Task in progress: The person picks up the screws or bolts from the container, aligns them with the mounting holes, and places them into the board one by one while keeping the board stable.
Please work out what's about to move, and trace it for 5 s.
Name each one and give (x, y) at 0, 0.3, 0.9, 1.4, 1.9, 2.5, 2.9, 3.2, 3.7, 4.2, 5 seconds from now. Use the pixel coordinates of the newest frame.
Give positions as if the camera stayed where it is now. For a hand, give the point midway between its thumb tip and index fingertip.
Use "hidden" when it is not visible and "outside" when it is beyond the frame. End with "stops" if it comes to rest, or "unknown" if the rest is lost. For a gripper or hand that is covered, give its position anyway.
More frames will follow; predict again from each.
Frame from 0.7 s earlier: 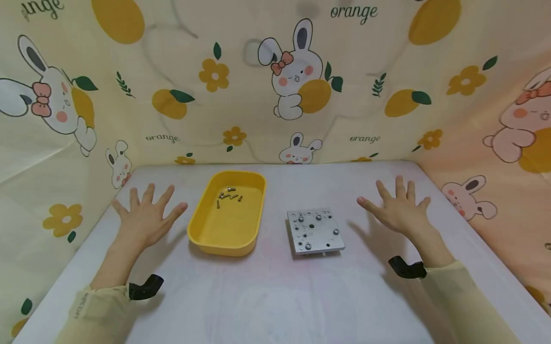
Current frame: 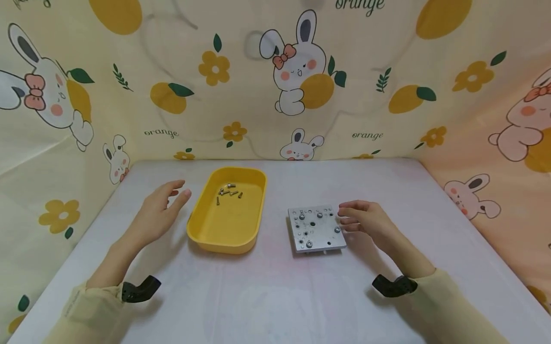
small metal screw: (240, 195) (240, 195) (240, 195) (241, 195) (241, 194) (254, 194) (254, 190) (252, 193) (255, 192) (256, 185) (258, 172)
left hand: (192, 187) (197, 186) (231, 182) (250, 189) (248, 191) (254, 200) (257, 192) (256, 185) (259, 192) (262, 195) (265, 175)
right hand: (346, 207) (341, 213) stops

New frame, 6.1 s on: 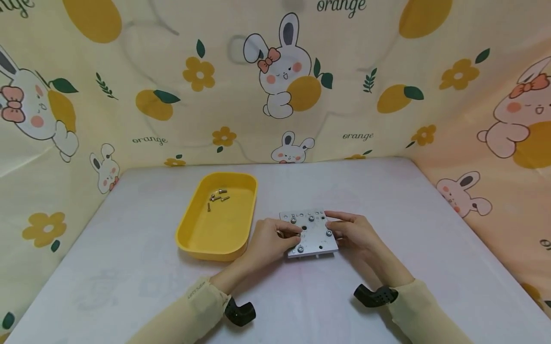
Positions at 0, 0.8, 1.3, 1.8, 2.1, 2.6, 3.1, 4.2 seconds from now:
small metal screw: (225, 199) (225, 199) (225, 199) (225, 203) (225, 206) (225, 211) (230, 217) (231, 194)
left hand: (306, 235) (276, 206) (226, 195) (231, 193) (233, 201) (232, 211) (237, 213) (238, 192)

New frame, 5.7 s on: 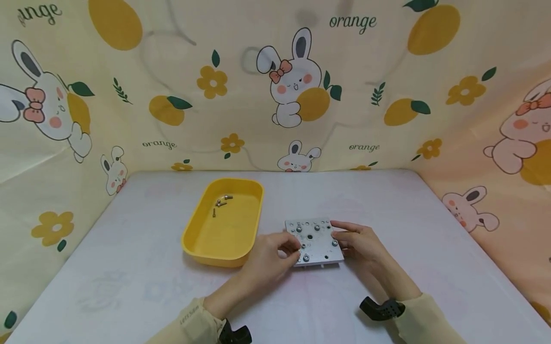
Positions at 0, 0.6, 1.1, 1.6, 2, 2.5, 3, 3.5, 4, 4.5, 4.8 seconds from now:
small metal screw: (223, 204) (223, 204) (223, 204) (223, 204) (223, 204) hidden hidden hidden (254, 212) (254, 219) (255, 223)
left hand: (305, 251) (305, 253) (305, 252) (305, 252) (313, 259) (244, 191) (235, 197) (239, 204) (249, 215) (261, 218) (259, 224)

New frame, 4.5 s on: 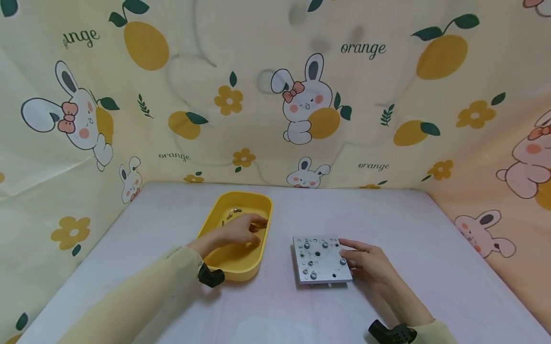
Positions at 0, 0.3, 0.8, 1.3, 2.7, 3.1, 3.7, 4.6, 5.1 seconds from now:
small metal screw: (263, 231) (263, 235) (262, 239) (264, 244) (265, 244) (265, 213) (327, 263) (338, 276) (338, 272)
left hand: (269, 231) (267, 237) (268, 239) (270, 240) (270, 239) (269, 214) (334, 264) (346, 277) (344, 270)

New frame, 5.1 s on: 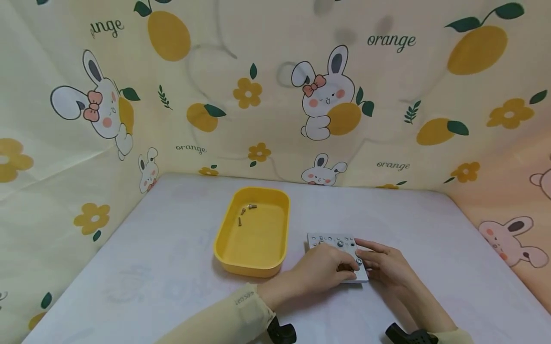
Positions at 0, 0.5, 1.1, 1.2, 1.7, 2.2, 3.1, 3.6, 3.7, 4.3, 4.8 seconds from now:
small metal screw: (239, 222) (239, 222) (239, 222) (239, 222) (239, 222) hidden hidden (263, 234) (263, 235) (262, 233) (277, 227)
left hand: (362, 271) (363, 275) (363, 273) (364, 274) (358, 262) (277, 202) (262, 226) (270, 233) stops

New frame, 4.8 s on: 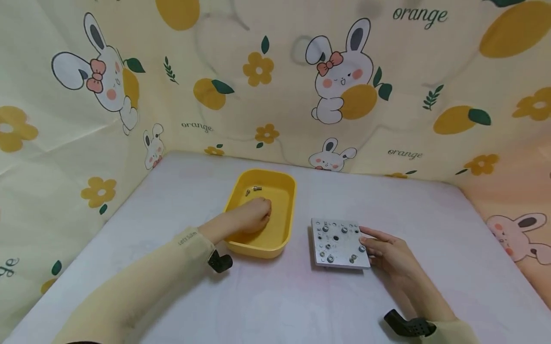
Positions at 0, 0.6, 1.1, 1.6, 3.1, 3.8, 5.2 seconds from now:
small metal screw: (283, 213) (308, 205) (323, 234) (321, 235) stops
left hand: (275, 217) (313, 201) (332, 230) (331, 233) (272, 191) (274, 186) (291, 202)

